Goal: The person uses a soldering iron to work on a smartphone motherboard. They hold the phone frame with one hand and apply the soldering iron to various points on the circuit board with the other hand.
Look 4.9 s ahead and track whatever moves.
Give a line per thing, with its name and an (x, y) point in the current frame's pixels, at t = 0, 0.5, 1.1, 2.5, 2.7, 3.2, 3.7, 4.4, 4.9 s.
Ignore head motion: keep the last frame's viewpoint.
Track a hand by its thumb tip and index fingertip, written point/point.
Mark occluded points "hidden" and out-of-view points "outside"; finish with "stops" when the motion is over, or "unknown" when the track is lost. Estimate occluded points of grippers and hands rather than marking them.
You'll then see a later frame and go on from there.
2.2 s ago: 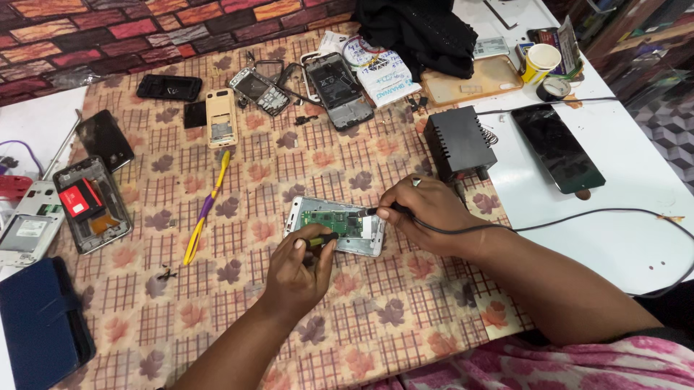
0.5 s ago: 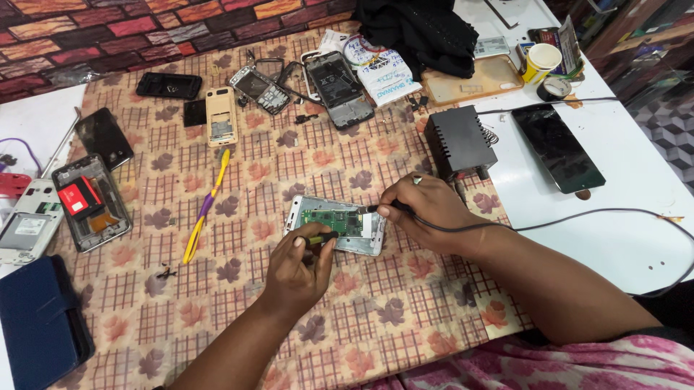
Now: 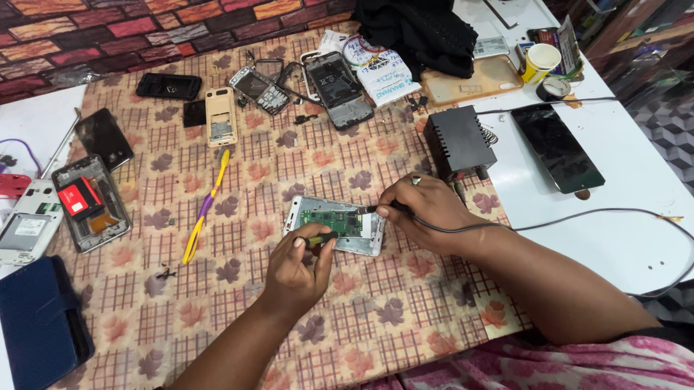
left hand: (330, 241)/(314, 228) (330, 241)/(298, 241) stops

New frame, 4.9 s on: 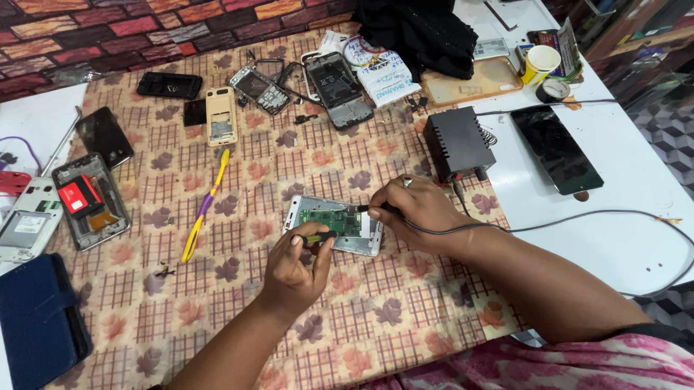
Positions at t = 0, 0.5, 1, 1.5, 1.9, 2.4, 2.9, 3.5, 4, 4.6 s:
black corded soldering iron: (387, 207) (389, 206) (392, 204) (390, 207) (391, 206) (392, 207) (409, 193) (405, 197) stops
right hand: (372, 215)/(379, 205) (373, 214)/(380, 203) (377, 212)/(384, 204) (377, 214)/(383, 204) (378, 214)/(383, 205) (377, 214)/(384, 206) (393, 200)/(399, 193) (388, 204)/(395, 197) stops

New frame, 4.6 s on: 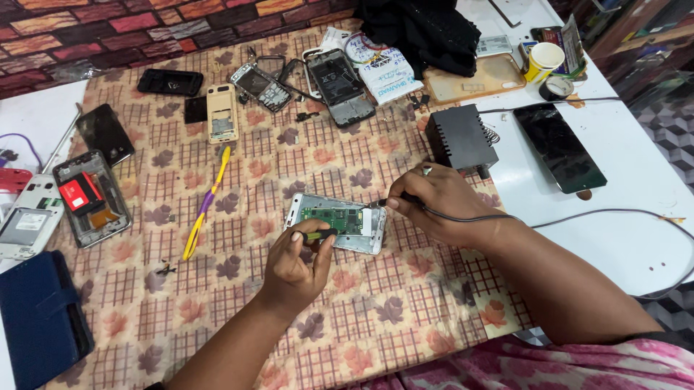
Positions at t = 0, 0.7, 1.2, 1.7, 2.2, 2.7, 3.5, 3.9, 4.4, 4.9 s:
black corded soldering iron: (409, 197) (408, 197) (407, 198) (407, 201) (404, 203) (404, 205) (412, 192) (422, 202) (419, 214) (414, 220)
right hand: (391, 205)/(399, 197) (391, 206)/(399, 197) (391, 206)/(400, 196) (389, 207)/(397, 199) (389, 211)/(396, 203) (389, 212)/(395, 204) (395, 200)/(400, 192) (403, 210)/(408, 204) (405, 219)/(412, 217) (402, 226)/(408, 221)

